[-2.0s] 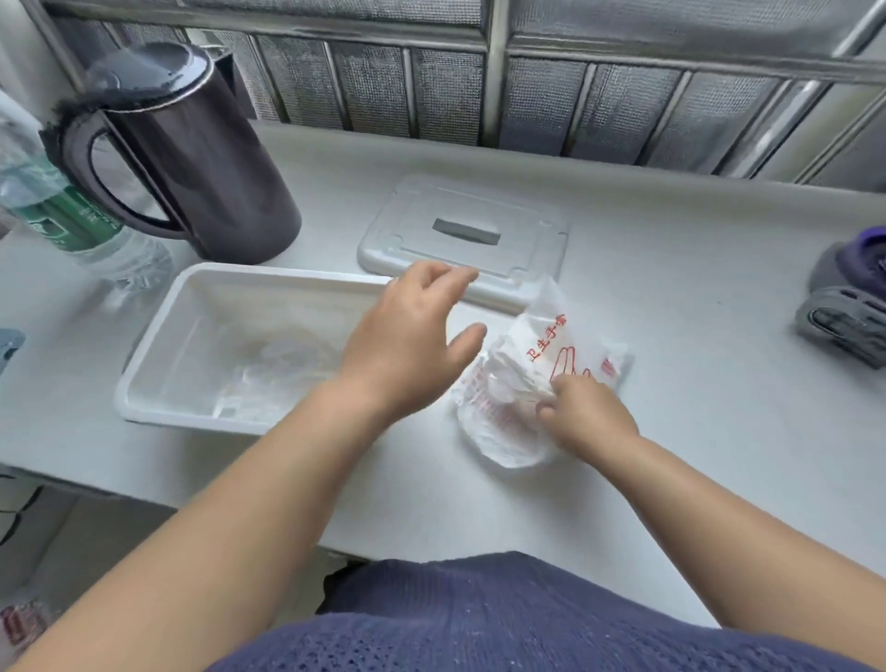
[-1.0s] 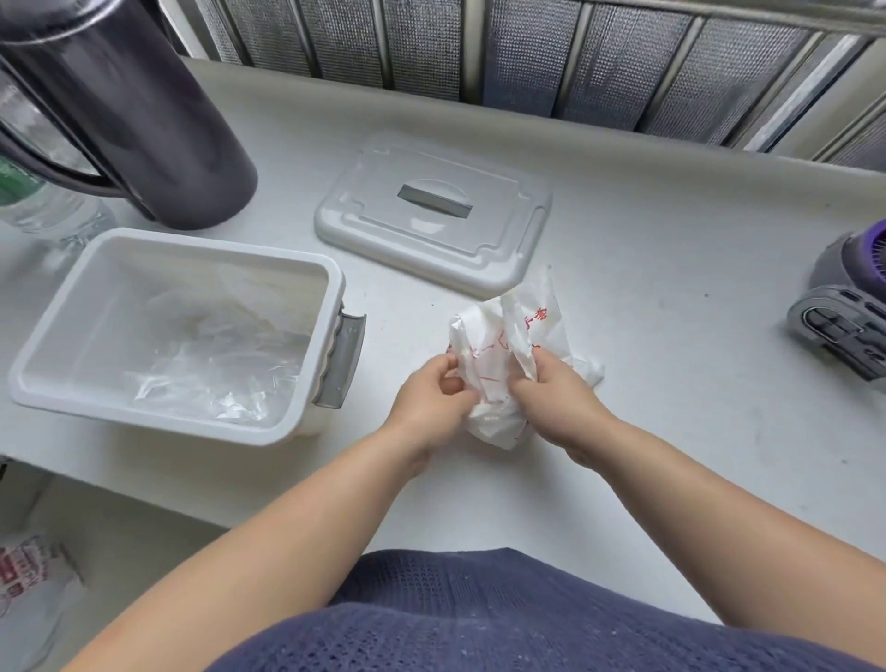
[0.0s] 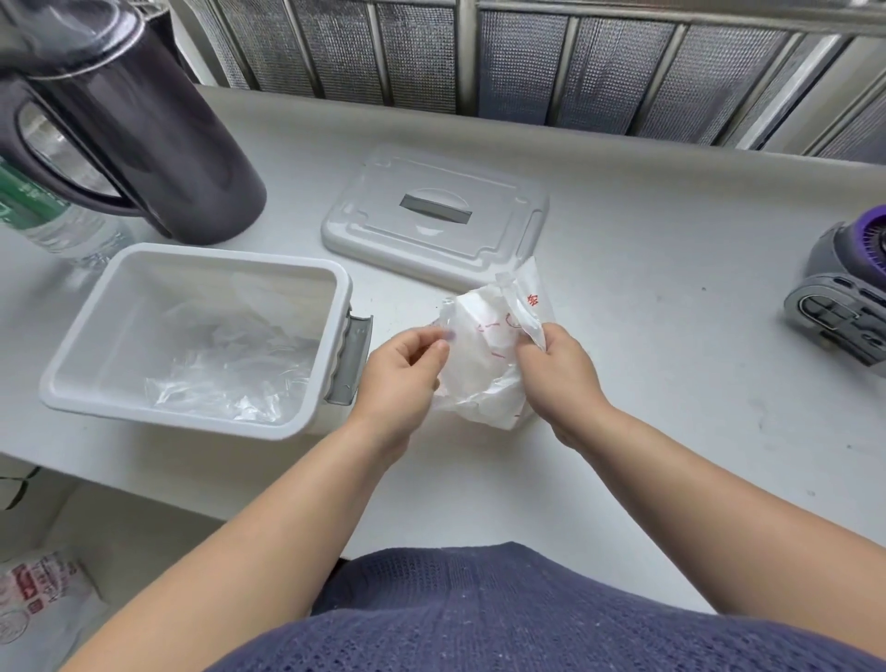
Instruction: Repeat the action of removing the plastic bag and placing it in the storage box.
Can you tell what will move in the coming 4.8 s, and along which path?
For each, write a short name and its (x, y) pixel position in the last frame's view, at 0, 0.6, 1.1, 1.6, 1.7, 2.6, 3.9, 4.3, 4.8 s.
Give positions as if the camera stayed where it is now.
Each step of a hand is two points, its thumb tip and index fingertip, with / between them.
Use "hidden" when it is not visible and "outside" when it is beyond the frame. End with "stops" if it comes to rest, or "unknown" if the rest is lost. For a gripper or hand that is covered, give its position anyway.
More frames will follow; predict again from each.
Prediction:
white glove packaging bag with red print: (504, 342) (455, 347) stops
clear disposable plastic glove: (464, 360) (385, 331) (313, 342) (199, 284) (180, 290) (199, 322) (249, 307) (230, 308) (227, 314)
left hand: (442, 339)/(455, 331) (343, 283)/(352, 277) (275, 281)/(307, 287) (154, 262)/(145, 257) (124, 251)/(129, 260) (148, 288)/(148, 291) (185, 300)/(193, 285) (168, 260)/(207, 260) (95, 216)/(216, 264)
right hand: (523, 336)/(507, 336) (440, 319)/(425, 302) (294, 306)/(275, 264) (134, 294)/(200, 204) (119, 298)/(196, 221) (139, 194)/(237, 200) (189, 282)/(185, 267) (198, 273)/(158, 273) (234, 288)/(216, 269)

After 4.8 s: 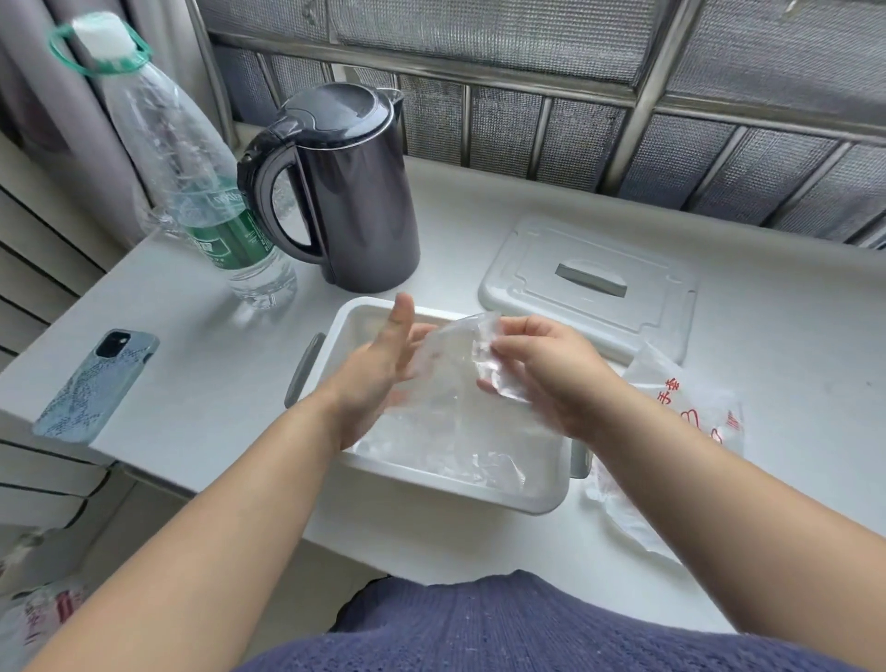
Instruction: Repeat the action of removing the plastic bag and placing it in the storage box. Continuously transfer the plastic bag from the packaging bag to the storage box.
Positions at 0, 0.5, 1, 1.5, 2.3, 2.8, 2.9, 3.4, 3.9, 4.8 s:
white glove packaging bag with red print: (676, 430) (676, 430) (676, 430) (676, 430) (674, 458) (678, 446) (669, 442) (691, 426) (709, 431) (676, 418)
clear disposable plastic glove: (454, 374) (442, 381) (430, 413) (441, 444) (405, 426) stops
left hand: (417, 286)/(453, 326) (383, 329)/(392, 333) (425, 411)/(426, 412) (427, 429)/(419, 404) (581, 375)/(577, 348) (638, 486)/(632, 459) (631, 469)/(617, 462) (666, 452)/(640, 427) (663, 434)/(659, 434) (625, 431)/(640, 435)
right hand: (483, 353)/(482, 337) (502, 340)/(512, 327) (454, 384)/(431, 374) (461, 447)/(467, 390) (634, 443)/(637, 375) (697, 429)/(690, 441) (688, 428)/(679, 434) (694, 437)/(675, 438) (716, 423)/(716, 431) (682, 486)/(688, 401)

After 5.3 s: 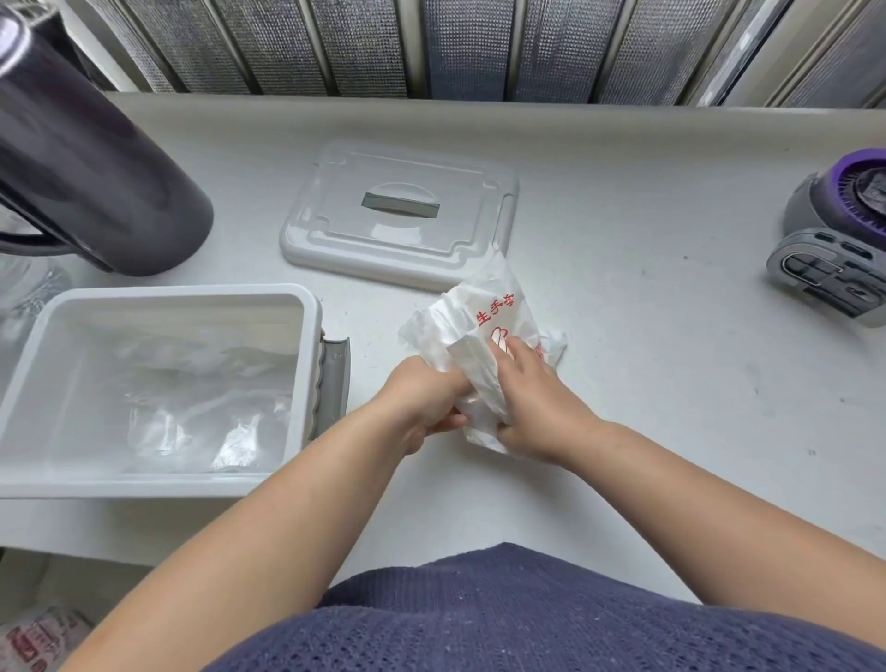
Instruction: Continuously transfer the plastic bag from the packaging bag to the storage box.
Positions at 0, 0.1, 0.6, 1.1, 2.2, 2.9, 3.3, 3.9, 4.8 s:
white glove packaging bag with red print: (482, 344) (466, 342) (454, 325) (447, 321) (481, 325) (503, 345) (451, 393) stops
clear disposable plastic glove: hidden hidden hidden hidden (448, 347) (461, 350) (399, 358) (165, 385) (56, 358)
left hand: (478, 383)/(488, 376) (457, 380)/(467, 369) (438, 348)/(450, 360) (454, 351)/(458, 350) (449, 357)/(448, 362) (443, 341)/(432, 345) (323, 293)/(330, 301) (176, 346)/(176, 334) (85, 322)/(113, 311)
right hand: (487, 418)/(482, 331) (496, 401)/(486, 325) (506, 366)/(505, 340) (474, 376)/(465, 309) (534, 346)/(528, 310) (506, 366)/(504, 353) (448, 316)/(442, 299) (184, 325)/(231, 244) (153, 317)/(205, 227)

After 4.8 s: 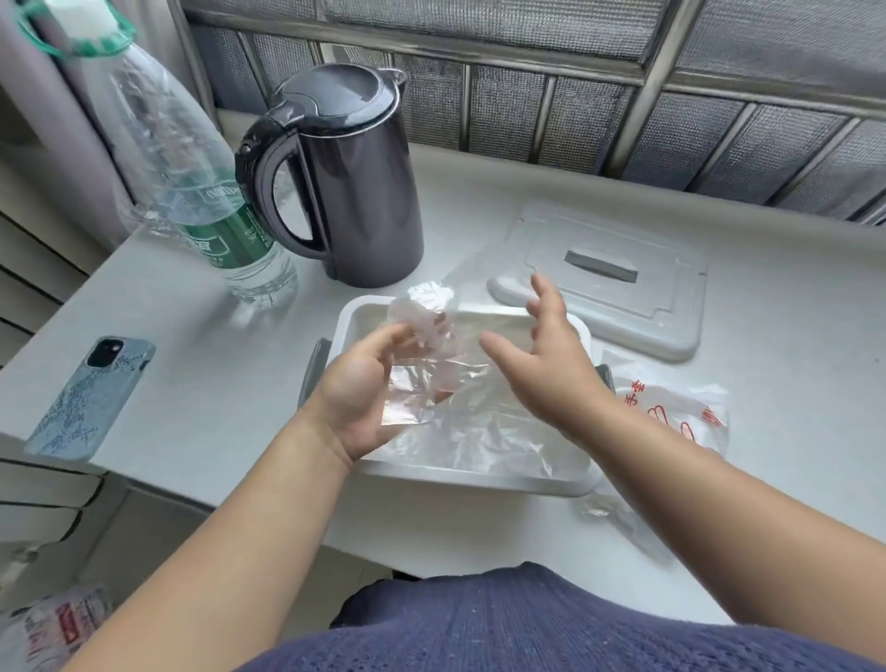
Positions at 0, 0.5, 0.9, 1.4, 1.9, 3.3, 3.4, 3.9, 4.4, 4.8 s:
white glove packaging bag with red print: (664, 441) (664, 441) (664, 441) (664, 441) (664, 441) (663, 464) (662, 457) (685, 454) (678, 448) (689, 441)
clear disposable plastic glove: (429, 353) (424, 350) (435, 354) (474, 423) (459, 429) (474, 432) stops
clear disposable plastic glove: hidden hidden hidden hidden hidden hidden hidden (660, 455) (673, 453) (695, 449)
left hand: (422, 325)/(455, 321) (409, 330)/(427, 332) (406, 343)/(441, 332) (481, 396)/(493, 373) (395, 390)/(412, 374) (703, 439)/(714, 413) (713, 453)/(724, 429) (646, 469)/(619, 450) (648, 438)/(654, 442) (672, 447)/(674, 474)
right hand: (483, 331)/(526, 264) (471, 316)/(509, 283) (460, 346)/(461, 351) (492, 360)/(493, 319) (533, 391)/(504, 360) (679, 452)/(706, 485) (692, 443)/(710, 476) (716, 426)/(720, 449) (713, 423)/(726, 450) (736, 419)/(739, 446)

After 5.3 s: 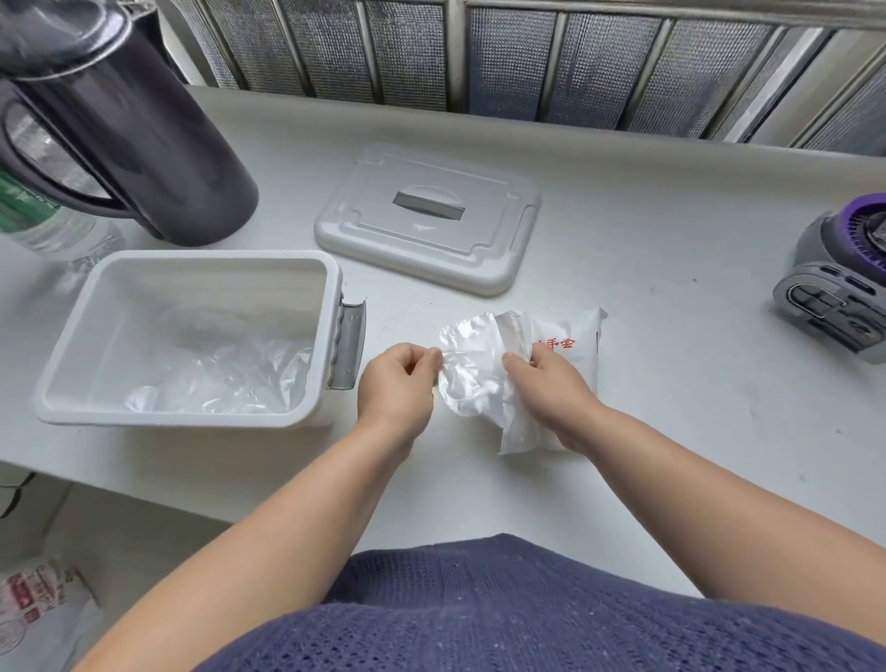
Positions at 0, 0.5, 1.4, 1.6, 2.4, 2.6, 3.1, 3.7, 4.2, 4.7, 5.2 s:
white glove packaging bag with red print: (540, 377) (494, 392) (377, 330) stops
clear disposable plastic glove: (471, 367) (427, 315) (466, 255) (466, 264) (299, 224) (181, 236) (24, 265) (222, 370) (228, 374) (225, 368) (248, 382)
left hand: (432, 349)/(439, 368) (348, 251)/(370, 265) (421, 340)/(433, 319) (450, 367)/(446, 311) (284, 265)/(291, 262) (202, 266)/(212, 269) (81, 304)/(81, 296) (218, 379)/(245, 358) (229, 403)/(241, 362) (188, 394)/(227, 377) (231, 399)/(274, 351)
right hand: (508, 349)/(519, 371) (486, 341)/(521, 295) (485, 264)/(482, 260) (508, 260)/(506, 279) (394, 239)/(418, 209) (301, 196)/(332, 198) (171, 268)/(142, 283) (233, 323)/(223, 340) (230, 332)/(251, 292) (275, 349)/(276, 320) (283, 362)/(284, 353)

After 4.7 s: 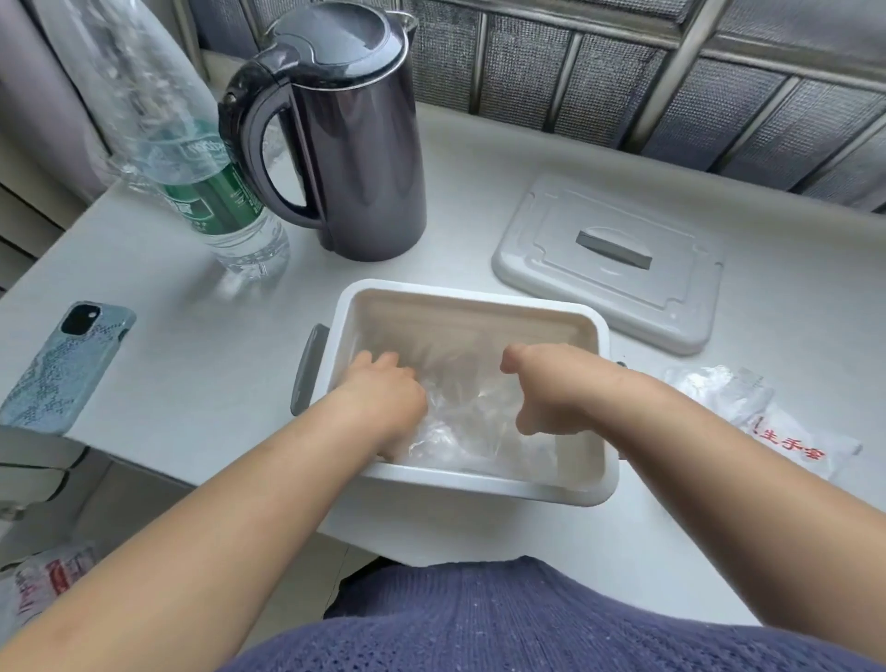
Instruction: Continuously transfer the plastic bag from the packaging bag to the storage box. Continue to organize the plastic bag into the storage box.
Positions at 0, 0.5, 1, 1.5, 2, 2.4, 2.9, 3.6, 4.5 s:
white glove packaging bag with red print: (768, 427) (768, 427) (768, 427) (768, 427) (768, 427) (824, 483) (815, 472) stops
clear disposable plastic glove: (464, 416) (462, 426) (458, 429) (457, 421) (494, 434) stops
left hand: (397, 432)/(418, 412) (432, 440)/(462, 388) (450, 409)/(443, 395) (406, 420)/(406, 408) (603, 369)/(609, 344) (783, 472)/(789, 440) (683, 434)/(666, 455) (676, 445)/(693, 447) (679, 440)/(684, 446)
right hand: (530, 405)/(506, 367) (500, 409)/(483, 395) (486, 413)/(475, 387) (497, 422)/(485, 380) (709, 336)/(694, 316) (706, 459)/(705, 409) (744, 447)/(739, 427) (764, 427)/(773, 435) (735, 418)/(737, 429)

